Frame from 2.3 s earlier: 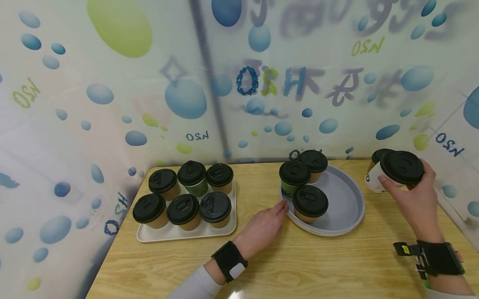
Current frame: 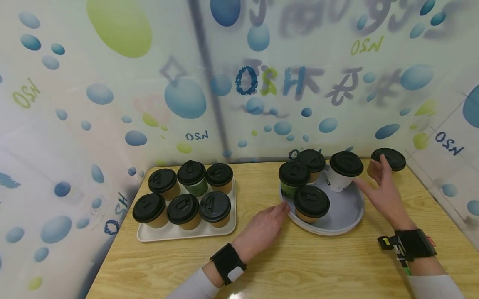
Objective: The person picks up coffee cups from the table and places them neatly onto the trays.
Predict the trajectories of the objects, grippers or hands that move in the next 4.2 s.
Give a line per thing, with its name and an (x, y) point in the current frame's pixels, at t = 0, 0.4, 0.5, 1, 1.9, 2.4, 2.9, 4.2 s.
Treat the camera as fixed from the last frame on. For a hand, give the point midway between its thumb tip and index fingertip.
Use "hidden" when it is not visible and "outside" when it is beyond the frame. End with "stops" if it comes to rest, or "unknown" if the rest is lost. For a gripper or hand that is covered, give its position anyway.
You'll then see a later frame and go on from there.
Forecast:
white coffee cup with black lid: (344, 170) (332, 165) (330, 164) (325, 162) stops
left hand: (282, 216) (291, 233) (292, 237) (277, 210) (279, 217) stops
right hand: (367, 167) (383, 169) (384, 169) (391, 170) (390, 158) stops

